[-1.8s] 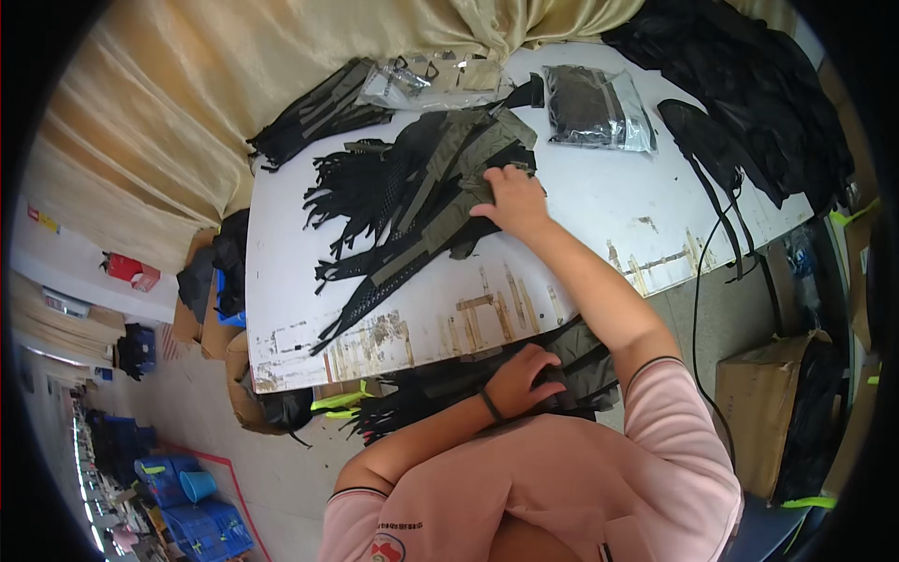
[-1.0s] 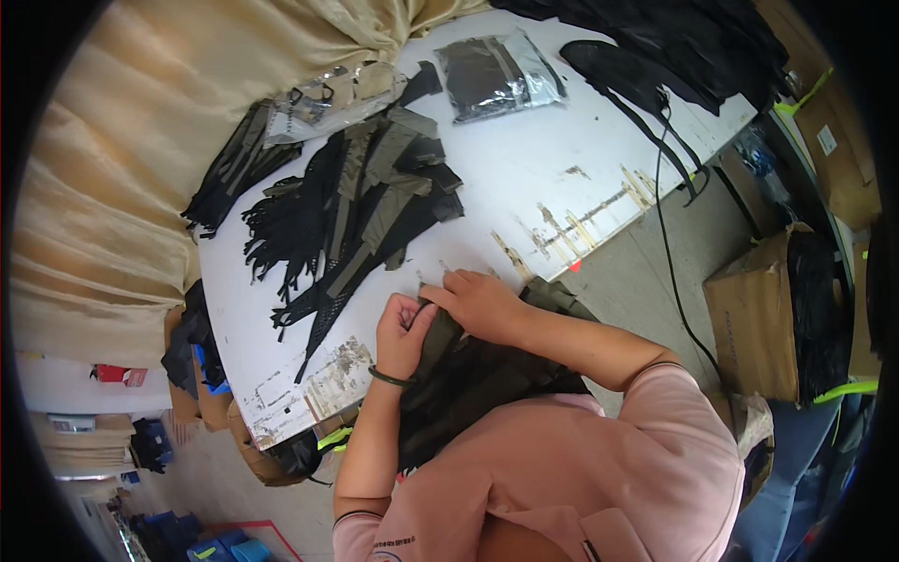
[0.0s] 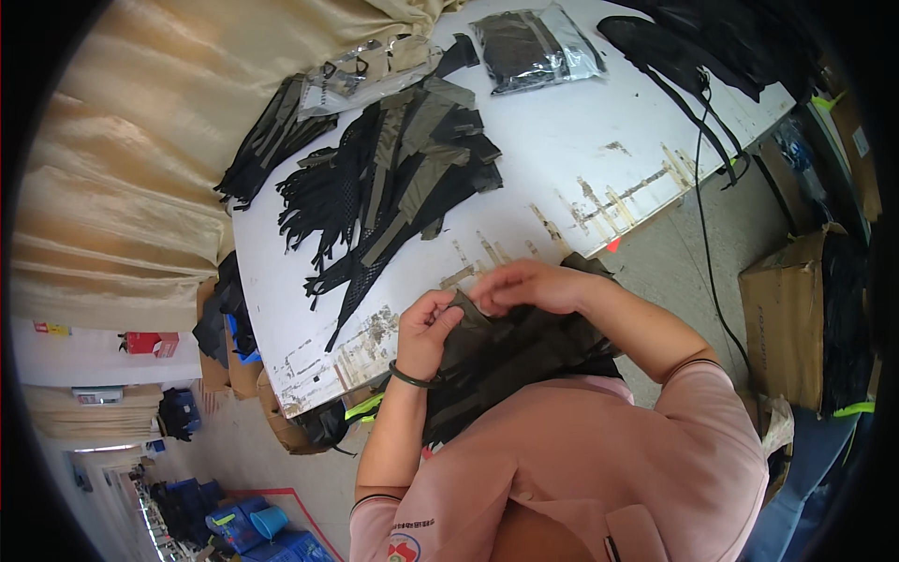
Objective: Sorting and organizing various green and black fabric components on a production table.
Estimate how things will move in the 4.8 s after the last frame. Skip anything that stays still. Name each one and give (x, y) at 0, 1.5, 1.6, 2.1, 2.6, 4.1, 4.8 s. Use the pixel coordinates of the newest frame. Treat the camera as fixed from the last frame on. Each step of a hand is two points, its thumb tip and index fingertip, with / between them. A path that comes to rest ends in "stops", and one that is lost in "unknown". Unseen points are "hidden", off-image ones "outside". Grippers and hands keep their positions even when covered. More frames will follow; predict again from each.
green and black mesh strap: (464, 337) (506, 335) (515, 331) (532, 328) hidden hidden hidden
green and black mesh strap: (407, 208) (407, 208) (407, 208) (418, 207) (461, 303) (483, 318) (474, 304)
left hand: (463, 312)/(464, 304) (474, 365)/(466, 351) (473, 375)/(460, 364) (507, 379)/(484, 370) (502, 250)/(495, 250) (492, 298)/(490, 268) (471, 320)/(470, 307)
right hand: (494, 299)/(489, 308) (582, 301)/(598, 288) (607, 285)/(617, 273) (462, 151)/(455, 137) (510, 249)/(496, 226) (521, 266)/(525, 262) (494, 270)/(496, 271)

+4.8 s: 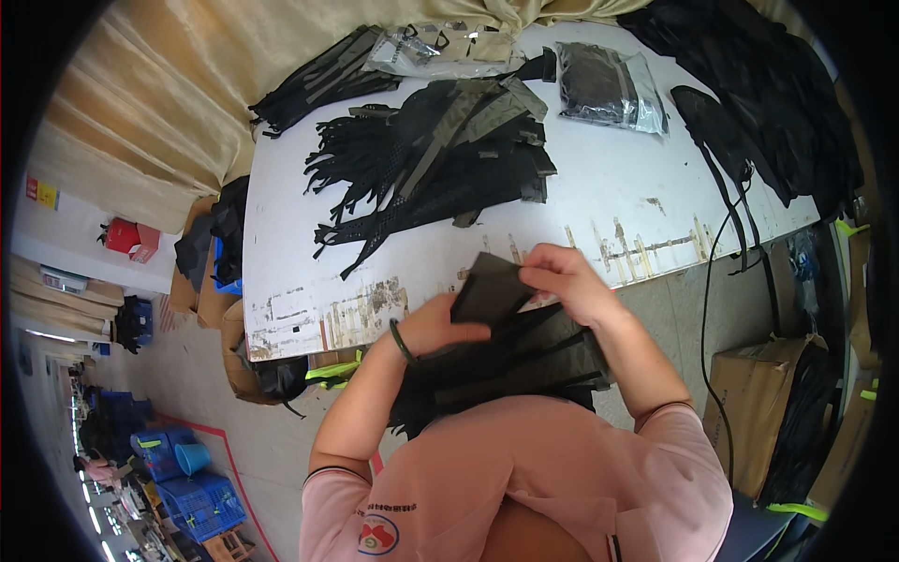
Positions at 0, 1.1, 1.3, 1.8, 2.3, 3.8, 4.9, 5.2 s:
green and black mesh strap: (480, 302) (505, 339) (505, 339) (505, 339) (505, 339) (505, 339) (505, 339) hidden
green and black mesh strap: hidden (443, 251) (489, 286) (478, 299) (487, 308) (464, 267) (530, 265) (503, 330)
left hand: (487, 316)/(485, 303) (510, 264)/(510, 240) (511, 261)/(503, 251) (520, 289)/(503, 281) (519, 304)/(506, 295) (482, 273)/(485, 257) (400, 315)/(400, 302) (399, 290)/(388, 273)
right hand: (524, 275)/(526, 276) (519, 245)/(522, 230) (512, 269)/(514, 240) (522, 266)/(513, 263) (518, 287)/(511, 286) (506, 262)/(511, 254) (657, 233)/(660, 240) (621, 349)/(627, 340)

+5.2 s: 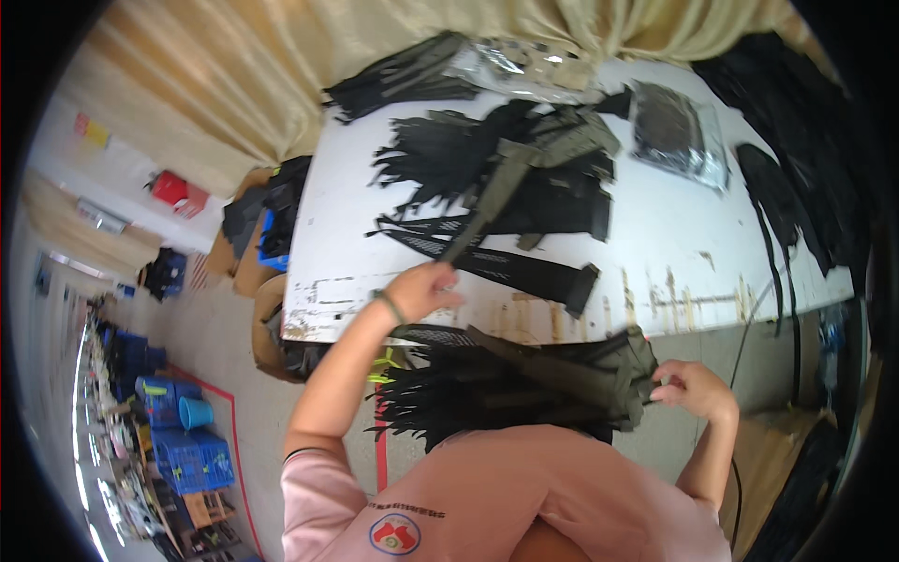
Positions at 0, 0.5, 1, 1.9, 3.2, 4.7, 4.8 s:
green and black mesh strap: (548, 362) (529, 374) hidden hidden hidden hidden hidden
green and black mesh strap: (492, 197) (501, 261) (491, 386) (519, 387) (524, 379) (516, 365) (516, 365)
green and black mesh strap: (517, 273) (517, 273) (517, 273) (517, 273) (517, 273) (519, 317) (521, 319)
left hand: (459, 304)/(450, 285) (514, 260)/(501, 245) (530, 346)/(535, 319) (576, 347)/(566, 337) (577, 355)/(575, 326) (567, 292)/(556, 287) (569, 294)/(557, 288)
right hand: (657, 403)/(664, 395) (603, 279)/(599, 250) (597, 285)/(597, 259) (584, 324)/(585, 319) (597, 331)/(596, 320) (583, 301)/(584, 279) (582, 301)/(582, 281)

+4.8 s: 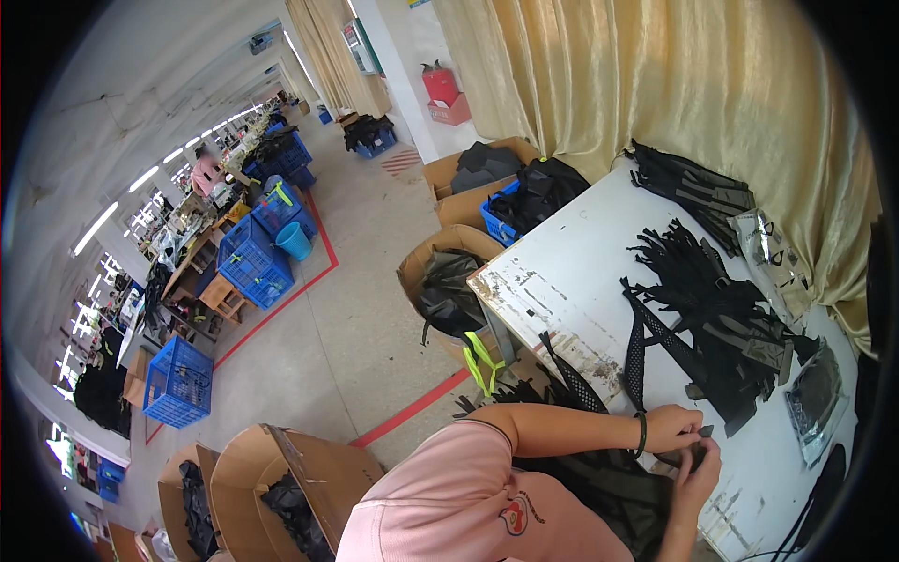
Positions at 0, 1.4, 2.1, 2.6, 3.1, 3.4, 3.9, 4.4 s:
green and black mesh strap: (649, 431) (665, 437) (670, 453) (620, 457) stops
green and black mesh strap: (695, 368) (695, 368) (695, 368) (695, 368) (660, 382) (633, 428) (636, 435) (634, 447)
left hand: (696, 441)/(692, 431) (675, 429)/(684, 429) (643, 464)/(650, 450) (585, 477)/(584, 450) (673, 425)/(696, 408) (679, 449)/(677, 447) (673, 467)/(669, 455) (680, 465)/(679, 454)
right hand: (697, 453)/(710, 440) (680, 462)/(679, 455) (720, 473)/(718, 481) (707, 472)/(720, 466) (707, 424)/(718, 419) (696, 453)/(714, 442) (687, 459)/(690, 454) (705, 448)/(698, 467)

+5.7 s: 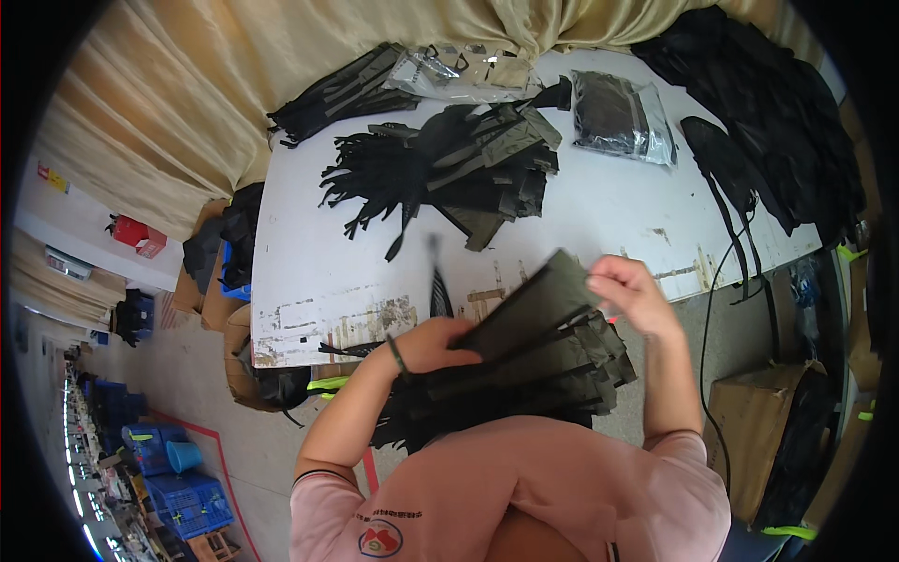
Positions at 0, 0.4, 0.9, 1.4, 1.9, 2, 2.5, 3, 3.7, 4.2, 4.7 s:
green and black mesh strap: (508, 320) (491, 361) (493, 347) stops
pile of green and black mesh straps: (447, 166) (447, 166) (451, 164) (454, 207) (459, 212) (455, 220) (453, 210) stops
black mesh strap: (549, 97) (549, 97) (549, 97) (549, 97) (549, 97) (549, 97) (523, 80) (475, 111) (467, 146) (467, 146) hidden
clear printed plastic bag: (464, 74) (464, 74) (464, 74) (464, 74) (464, 74) (464, 74) (464, 74) (464, 74) (474, 74) (474, 82) (534, 90)
left hand: (478, 362)/(472, 347) (473, 391)/(468, 379) (449, 162)/(433, 137) (448, 195)/(456, 165) (452, 256)/(475, 222) (449, 262)/(473, 228) (452, 263)/(477, 232) (466, 262)/(485, 231) (474, 281)/(477, 222) (475, 281)/(476, 223) (460, 270)/(463, 226)
right hand: (592, 290)/(591, 294) (589, 279)/(590, 265) (467, 182)/(473, 142) (478, 242)/(475, 193) (496, 227)/(495, 221) (509, 176)/(505, 179) (522, 83)/(521, 72) (483, 168)/(500, 118) (511, 113)/(513, 110) (530, 121)/(531, 119) (541, 143)/(553, 141)

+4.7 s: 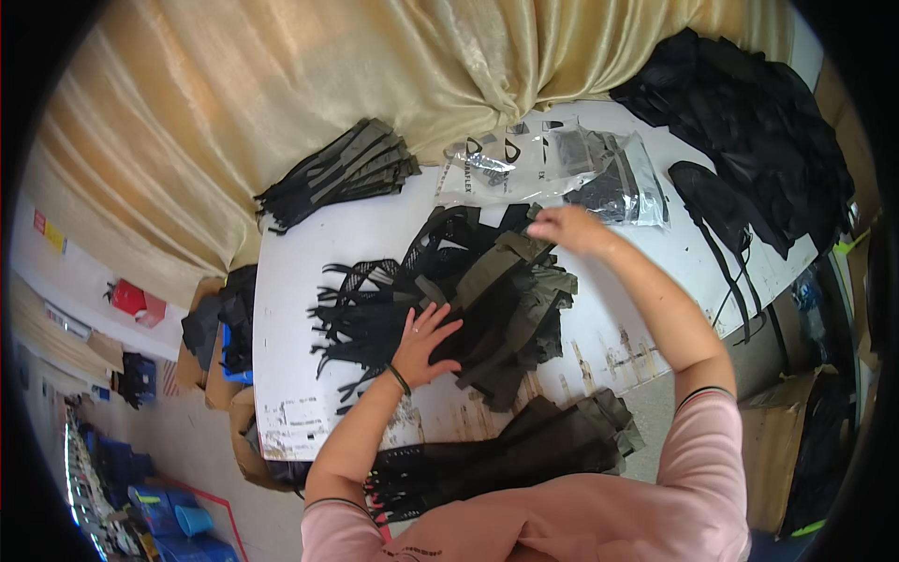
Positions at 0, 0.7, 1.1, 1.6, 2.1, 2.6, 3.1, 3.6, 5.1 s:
green and black mesh strap: hidden (497, 422) (498, 441) (517, 441) (489, 427) (472, 436) (468, 436) (531, 447) (481, 487)
green and black mesh strap: hidden hidden hidden hidden hidden hidden hidden (462, 358) (505, 433)
left hand: (463, 368)/(464, 324) (527, 392)/(514, 377) (531, 403)/(515, 397) (527, 441)/(524, 435) (506, 426)/(499, 417) (470, 418)/(486, 415) (493, 420)/(491, 412) (462, 488)/(446, 480) (531, 430)/(520, 420)
right hand: (536, 231)/(549, 224) (550, 395)/(561, 358) (543, 392)/(535, 376) (567, 368)/(568, 377) (527, 419)/(529, 413) (515, 446)/(509, 437) (523, 412)/(528, 402) (635, 405)/(642, 404) (542, 375)/(554, 382)

